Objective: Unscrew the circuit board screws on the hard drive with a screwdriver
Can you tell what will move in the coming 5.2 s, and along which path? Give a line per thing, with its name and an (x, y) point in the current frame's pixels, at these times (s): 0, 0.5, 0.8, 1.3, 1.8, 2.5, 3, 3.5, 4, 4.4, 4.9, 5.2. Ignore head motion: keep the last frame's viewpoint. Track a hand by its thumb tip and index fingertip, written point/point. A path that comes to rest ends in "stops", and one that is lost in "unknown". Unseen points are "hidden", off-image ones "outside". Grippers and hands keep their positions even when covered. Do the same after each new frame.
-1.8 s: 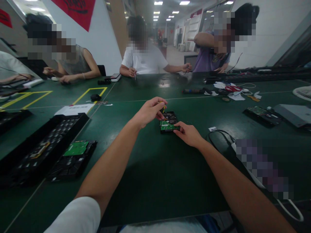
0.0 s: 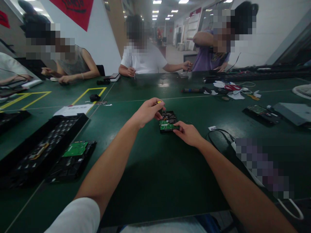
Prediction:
left hand: (164, 103)/(165, 105) (166, 105)/(165, 106) (166, 102)/(165, 107) (162, 102)/(164, 105) (165, 103)/(163, 104) (169, 111)/(168, 108) (168, 112)/(169, 108) (167, 109)/(168, 107) (165, 108)/(168, 101) (166, 109)/(169, 106) (164, 108)/(169, 101) (164, 108)/(167, 102)
right hand: (175, 130)/(174, 126) (175, 130)/(174, 126) (175, 130)/(174, 126) (175, 130)/(174, 126) (175, 130)/(174, 126) (174, 130)/(175, 125) (192, 116)/(192, 119) (191, 121)/(192, 122) (191, 122)/(192, 123) (191, 121)/(190, 122) (187, 121)/(186, 123) (184, 121)/(183, 123)

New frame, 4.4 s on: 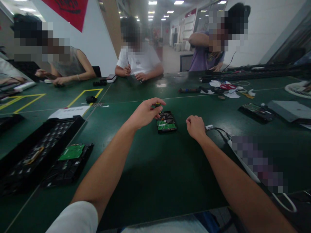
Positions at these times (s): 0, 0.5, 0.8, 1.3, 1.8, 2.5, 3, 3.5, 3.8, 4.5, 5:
left hand: (162, 109)/(165, 106) (160, 108)/(165, 101) (160, 109)/(163, 103) (159, 108)/(162, 102) (159, 109)/(162, 102) (163, 107)/(165, 102) (165, 106)/(167, 100) (166, 108)/(168, 102) stops
right hand: (187, 120)/(187, 121) (184, 121)/(182, 122) (181, 121)/(179, 123) (167, 126)/(166, 127) (166, 126)/(165, 127) (171, 126)/(168, 125) (166, 123)/(164, 124) (166, 124)/(164, 125) (165, 124)/(164, 125) (166, 124)/(165, 124) (169, 130)/(167, 127)

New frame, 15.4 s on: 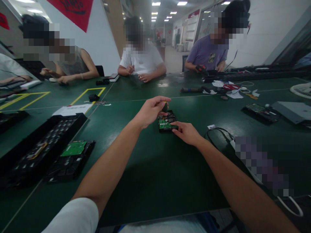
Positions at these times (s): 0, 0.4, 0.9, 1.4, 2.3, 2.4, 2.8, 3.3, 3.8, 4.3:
left hand: (167, 103)/(172, 101) (172, 105)/(170, 106) (172, 107)/(173, 103) (169, 105)/(173, 104) (170, 104)/(167, 105) (171, 104)/(168, 105) (170, 106)/(173, 104) (173, 105)/(172, 108) (170, 103)/(168, 104) (167, 101)/(170, 103)

